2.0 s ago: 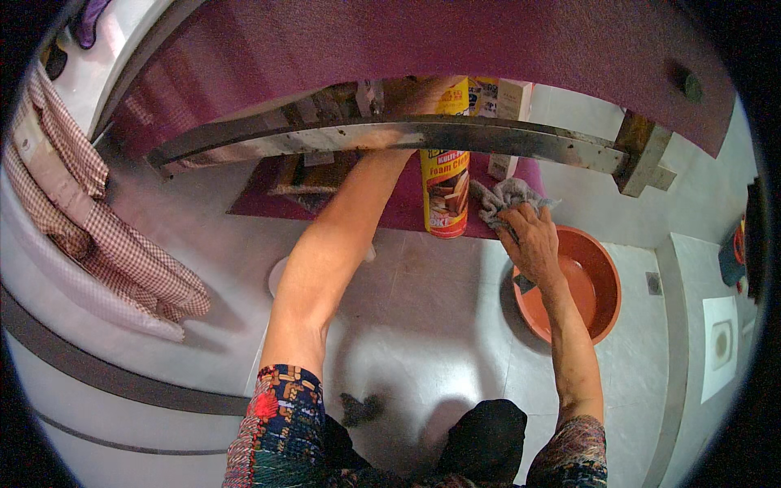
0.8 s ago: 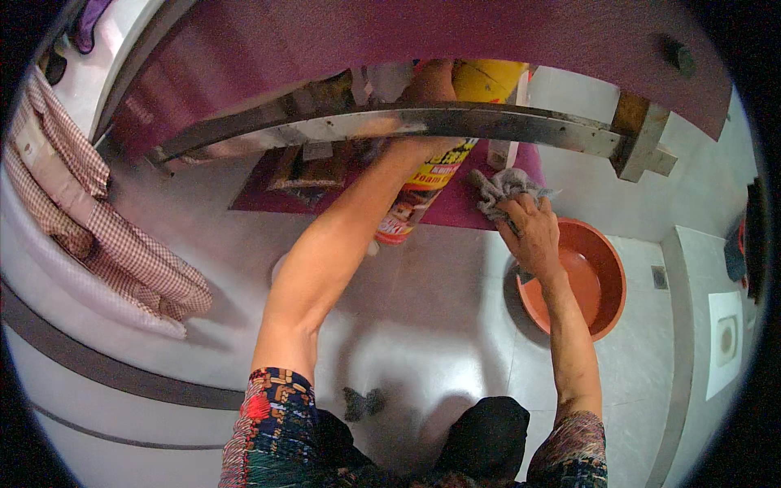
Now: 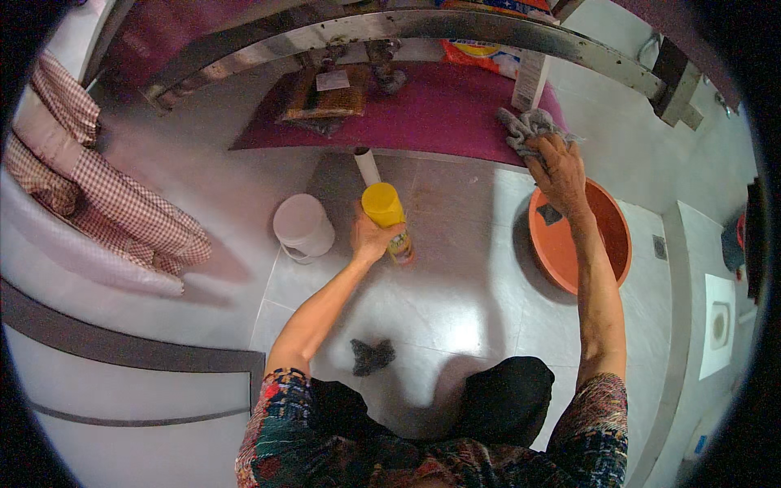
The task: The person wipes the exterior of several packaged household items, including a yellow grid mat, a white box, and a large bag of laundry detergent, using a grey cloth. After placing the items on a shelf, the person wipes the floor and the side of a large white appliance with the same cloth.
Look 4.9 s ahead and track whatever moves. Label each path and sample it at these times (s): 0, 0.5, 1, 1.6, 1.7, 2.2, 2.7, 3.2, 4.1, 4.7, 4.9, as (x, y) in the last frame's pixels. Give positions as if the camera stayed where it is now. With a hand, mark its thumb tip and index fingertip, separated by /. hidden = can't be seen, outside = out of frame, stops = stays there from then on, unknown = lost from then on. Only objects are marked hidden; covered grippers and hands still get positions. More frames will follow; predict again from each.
yellow foam cleaner spray can: (389, 221) (384, 207) (385, 206) (382, 198) stops
grey cloth: (531, 131) (529, 130) (582, 149) (574, 161) (558, 147) (518, 170) (465, 144) (384, 254) (315, 238) (307, 253) (292, 258)
long white box: (530, 76) (530, 76) (530, 76) (530, 76) (534, 67) (503, 76) (433, 196) (354, 181) (295, 186) (292, 203) (309, 209)
left hand: (402, 225)/(372, 199) (395, 207)/(371, 188) (397, 209)/(370, 191) (428, 197)/(421, 184) (429, 199)/(423, 190) (466, 142)/(452, 118) (409, 192)/(431, 187) (373, 211)/(383, 202) (314, 223)/(356, 212) (302, 225)/(338, 212) (308, 229)/(342, 217)
right hand: (530, 160)/(531, 145) (528, 162)/(531, 149) (589, 123)/(586, 122) (538, 100)/(557, 103) (526, 91)/(546, 94) (499, 140)/(521, 136) (465, 137)/(470, 116) (385, 299)/(390, 281) (336, 285)/(327, 267) (325, 289)/(319, 270) (319, 297)/(309, 283)

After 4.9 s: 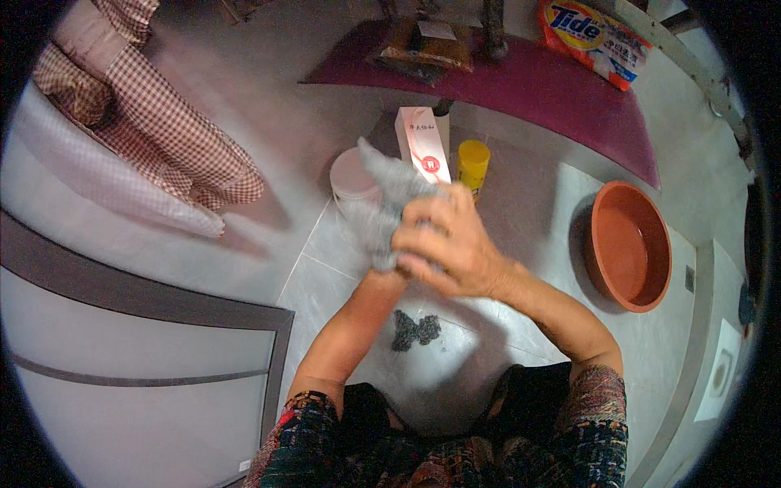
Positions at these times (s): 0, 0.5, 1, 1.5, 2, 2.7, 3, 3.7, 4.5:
grey cloth: (387, 205) (480, 132) (382, 212) (458, 140) (443, 176) (421, 183) (453, 149) (530, 130) (439, 175)
long white box: (422, 151) (464, 208) (417, 152) (446, 203) (362, 164) (387, 167) (426, 182) (479, 214) (398, 154)
left hand: (395, 178)/(432, 173) (454, 187)/(467, 183) (393, 179)/(424, 174) (409, 174)/(443, 164) (335, 148)/(365, 140) (370, 157)/(407, 146) (403, 171)/(430, 157) (463, 222)/(474, 186) (402, 162)/(367, 141)
right hand: (410, 256)/(405, 238) (482, 141)/(486, 123) (406, 267)/(393, 241) (463, 157)/(475, 131) (438, 233)/(437, 206) (441, 221)/(435, 177) (457, 167)/(463, 135) (525, 142)/(518, 114) (439, 205)/(451, 155)

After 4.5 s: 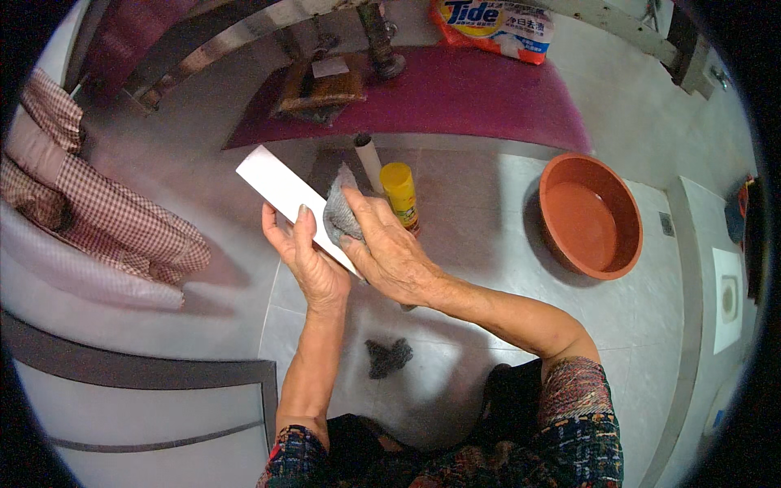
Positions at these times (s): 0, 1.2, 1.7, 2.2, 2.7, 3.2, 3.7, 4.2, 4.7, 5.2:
grey cloth: (342, 213) (381, 207) (390, 203) (404, 165) (472, 117) (456, 128) (490, 104) (549, 87) (545, 84) (575, 107)
long white box: (297, 205) (272, 203) (265, 197) (321, 155) (219, 124) (229, 103) (243, 97) stops
orange Tide detergent bag: (491, 26) (491, 26) (491, 26) (491, 26) (491, 26) (491, 26) (491, 26) (491, 26) outside (509, 32)
left hand: (301, 212)/(274, 197) (276, 203)/(267, 202) (294, 200)/(267, 191) (387, 185)/(343, 162) (260, 126)/(229, 134) (256, 105)/(227, 102) (262, 110)/(240, 105) (255, 140)/(225, 136) (304, 182)/(296, 178) (462, 197)/(471, 193)
right hand: (348, 241)/(350, 190) (385, 246)/(396, 209) (391, 249)/(407, 202) (400, 218)/(409, 163) (460, 140)/(480, 101) (453, 147)/(467, 112) (482, 119)/(502, 95) (550, 47)/(546, 42) (540, 34)/(535, 32) (592, 59)/(576, 51)

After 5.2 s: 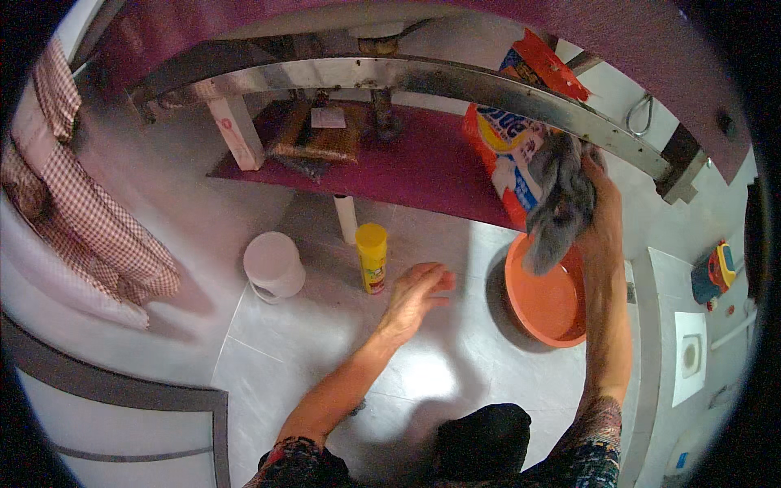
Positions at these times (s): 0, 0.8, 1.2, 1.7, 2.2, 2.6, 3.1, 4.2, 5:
grey cloth: (558, 199) (531, 327) (370, 336) (371, 230) (340, 249) (369, 258) (345, 361) (390, 302) (338, 361)
orange Tide detergent bag: (519, 140) (476, 238) (416, 261) (392, 322) (393, 366) (397, 346) (381, 302) (368, 313) (367, 322)
left hand: (435, 270)/(444, 265) (423, 273)/(425, 254) (392, 329)/(391, 305) (372, 339)/(373, 314) (383, 363)/(382, 329) (364, 353)/(372, 326) (334, 333)/(346, 313) (336, 335)/(337, 305) (309, 315)/(350, 305)
right hand: (585, 155)/(571, 144) (556, 316)/(550, 299) (412, 369)/(385, 355) (392, 282)/(375, 260) (356, 286)/(344, 258) (411, 278)/(399, 259) (379, 397)/(359, 386) (422, 329)/(412, 304) (375, 381)/(347, 363)

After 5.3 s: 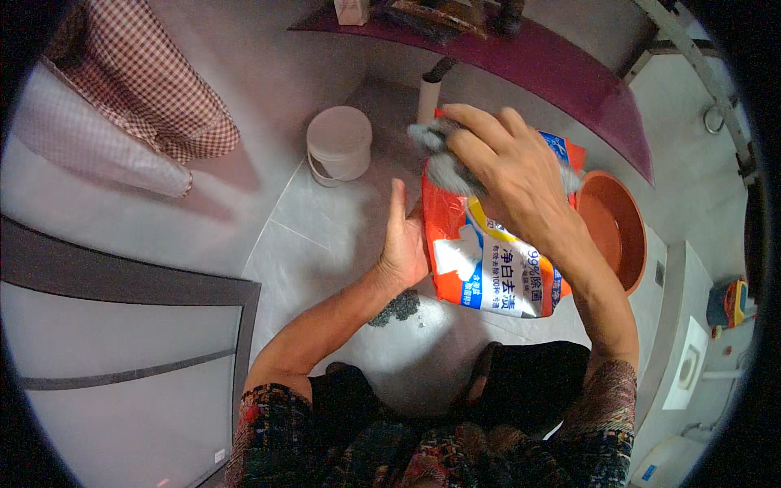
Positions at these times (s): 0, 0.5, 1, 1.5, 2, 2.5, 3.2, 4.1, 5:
grey cloth: (449, 161) (421, 219) (510, 211) (514, 187) (406, 190) (406, 271) (558, 278) (453, 246) (389, 220)
orange Tide detergent bag: (494, 238) (468, 177) (435, 154) (432, 153) (480, 184) (472, 194) (474, 200) (444, 202) (350, 252)
left hand: (391, 181)/(454, 184) (367, 165)/(430, 165) (393, 175)/(402, 157) (378, 167)/(398, 154) (397, 194)/(428, 182) (381, 181)/(441, 180) (376, 193)/(421, 187) (442, 219)/(446, 197) (317, 240)/(319, 235)
right hand: (474, 167)/(460, 148) (439, 278)/(439, 271) (524, 265)/(516, 237) (534, 231)/(523, 209) (439, 220)/(424, 198) (443, 315)/(420, 302) (551, 226)/(524, 207) (416, 271)/(424, 252) (387, 236)/(391, 223)

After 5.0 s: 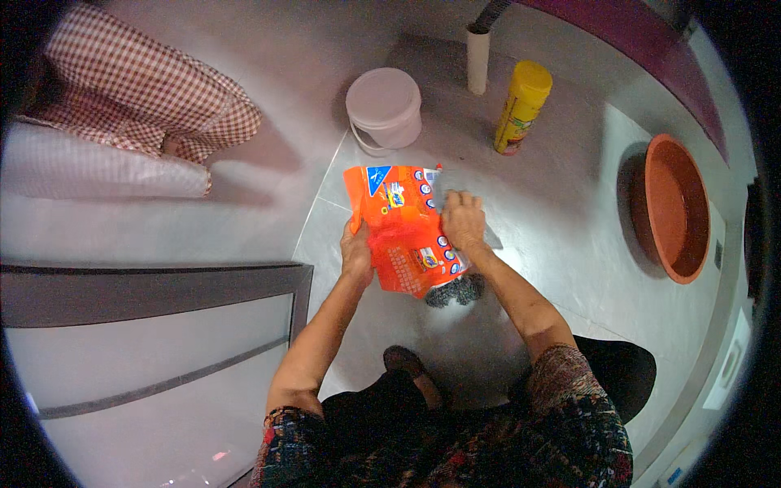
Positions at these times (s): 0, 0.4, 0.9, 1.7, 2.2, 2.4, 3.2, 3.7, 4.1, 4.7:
grey cloth: (447, 192) (419, 172) (450, 177) (453, 194) (409, 226) (420, 223) (388, 228) (446, 184) (424, 201) (439, 267)
orange Tide detergent bag: (405, 229) (403, 234) (410, 229) (411, 226) (415, 208) (411, 212) (419, 210) (410, 224) (408, 233) (412, 210)
left hand: (367, 219)/(370, 213) (365, 216)/(382, 212) (367, 214)/(387, 211) (364, 209)/(393, 205) (368, 204)/(396, 204) (366, 203)/(398, 203) (378, 212)/(395, 208) (372, 211)/(395, 208) (368, 205)/(396, 203) (359, 190)/(402, 182)
right hand: (446, 210)/(449, 195) (394, 188)/(398, 179) (444, 193)/(445, 183) (450, 211)/(451, 196) (391, 260)/(393, 238) (420, 257)/(419, 238) (386, 261)/(382, 234) (452, 211)/(446, 199) (410, 181)/(407, 156) (421, 264)/(409, 257)

